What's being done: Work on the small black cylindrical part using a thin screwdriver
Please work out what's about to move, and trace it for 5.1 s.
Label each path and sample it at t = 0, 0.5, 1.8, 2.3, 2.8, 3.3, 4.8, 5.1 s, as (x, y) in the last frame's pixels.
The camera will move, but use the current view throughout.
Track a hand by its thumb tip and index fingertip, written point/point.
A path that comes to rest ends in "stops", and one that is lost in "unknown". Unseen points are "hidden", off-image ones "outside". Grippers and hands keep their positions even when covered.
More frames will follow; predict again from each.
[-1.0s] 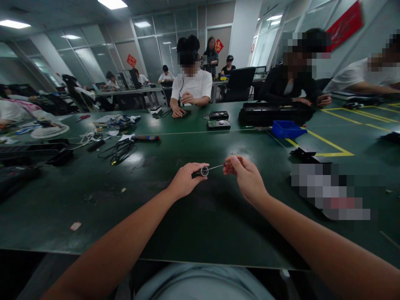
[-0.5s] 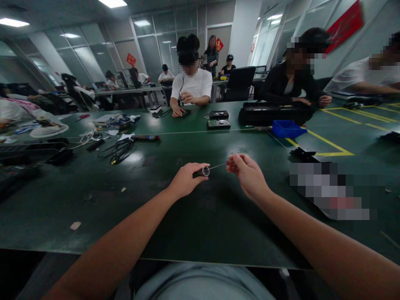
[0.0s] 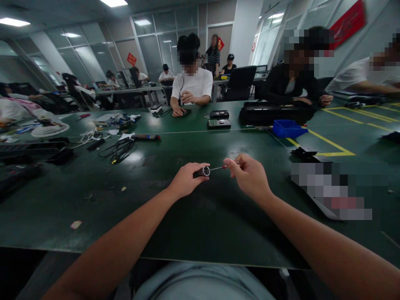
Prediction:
right hand: (224, 160)/(230, 170) (226, 159)/(220, 167) (228, 161)/(221, 159) (229, 155)/(226, 159) (235, 152)/(232, 158) (225, 159)/(229, 166) (233, 152)/(229, 158) (233, 153)/(231, 159)

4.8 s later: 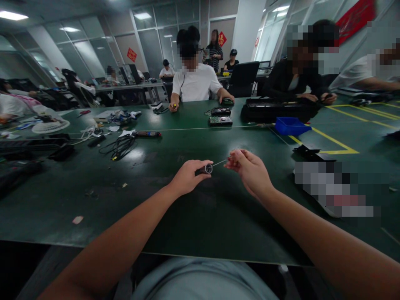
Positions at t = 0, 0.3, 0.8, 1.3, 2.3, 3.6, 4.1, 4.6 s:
right hand: (235, 149)/(231, 155) (235, 150)/(233, 156) (231, 153)/(230, 157) (229, 153)/(230, 160) (230, 157)/(226, 152) (230, 152)/(230, 158) (232, 156)/(225, 163) (231, 156)/(224, 164)

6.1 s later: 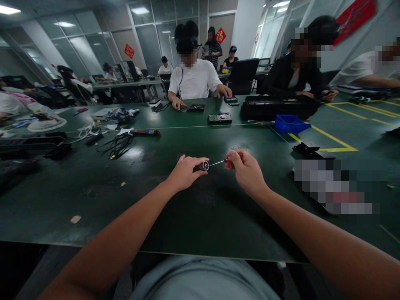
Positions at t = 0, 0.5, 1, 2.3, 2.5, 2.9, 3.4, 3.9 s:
small black cylindrical part: (202, 166) (202, 169) (202, 169) (202, 169) (198, 162) (196, 160) (218, 175) (213, 171)
small round metal insert: hidden hidden hidden (210, 174) (219, 177) (219, 177) hidden hidden
left hand: (206, 173)/(210, 160) (206, 174)/(209, 163) (206, 175)/(209, 163) (206, 175)/(209, 164) (204, 166)/(205, 157) (207, 158)/(206, 160) (222, 180)/(223, 174) (221, 180)/(219, 175)

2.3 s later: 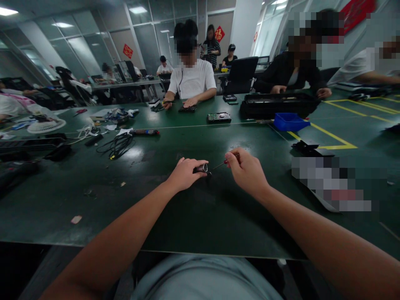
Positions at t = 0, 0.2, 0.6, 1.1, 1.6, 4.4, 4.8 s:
small black cylindrical part: (201, 168) (198, 161) (195, 159) (217, 174) (212, 170) hidden (63, 157)
thin red-handled screwdriver: (225, 162) (225, 161) (227, 155) (227, 153) (228, 154) (224, 157) (225, 157)
small round metal insert: (209, 173) (218, 176) (218, 176) hidden hidden hidden hidden
left hand: (206, 174)/(209, 163) (204, 165)/(204, 156) (207, 157)/(205, 159) (222, 179)/(222, 173) (220, 179)/(219, 174) unknown
right hand: (227, 153)/(226, 160) (227, 153)/(226, 159) (230, 151)/(227, 153) (230, 151)/(226, 150) (229, 151)/(226, 151) (225, 154)/(222, 155) (226, 153)/(223, 154)

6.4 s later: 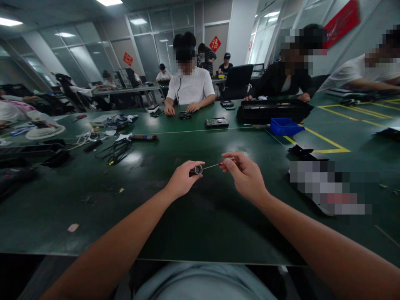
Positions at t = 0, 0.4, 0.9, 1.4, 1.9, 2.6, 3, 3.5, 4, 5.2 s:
left hand: (201, 175)/(205, 164) (202, 175)/(205, 163) (203, 177)/(205, 167) (204, 178)/(205, 168) (204, 178)/(206, 168) (204, 179)/(207, 168) (205, 179)/(208, 168) (207, 181)/(209, 170) (206, 182)/(209, 171) (201, 168)/(200, 166)
right hand: (225, 160)/(221, 157) (225, 160)/(221, 160) (219, 164)/(221, 167) (222, 162)/(217, 163) (223, 164)/(219, 159) (230, 151)/(227, 158) (227, 157)/(224, 160) (223, 162)/(221, 163) stops

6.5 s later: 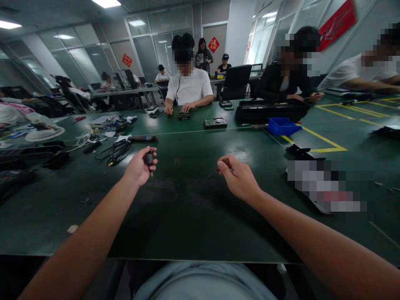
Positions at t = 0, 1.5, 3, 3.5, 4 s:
small black cylindrical part: (148, 158) hidden hidden hidden (22, 193)

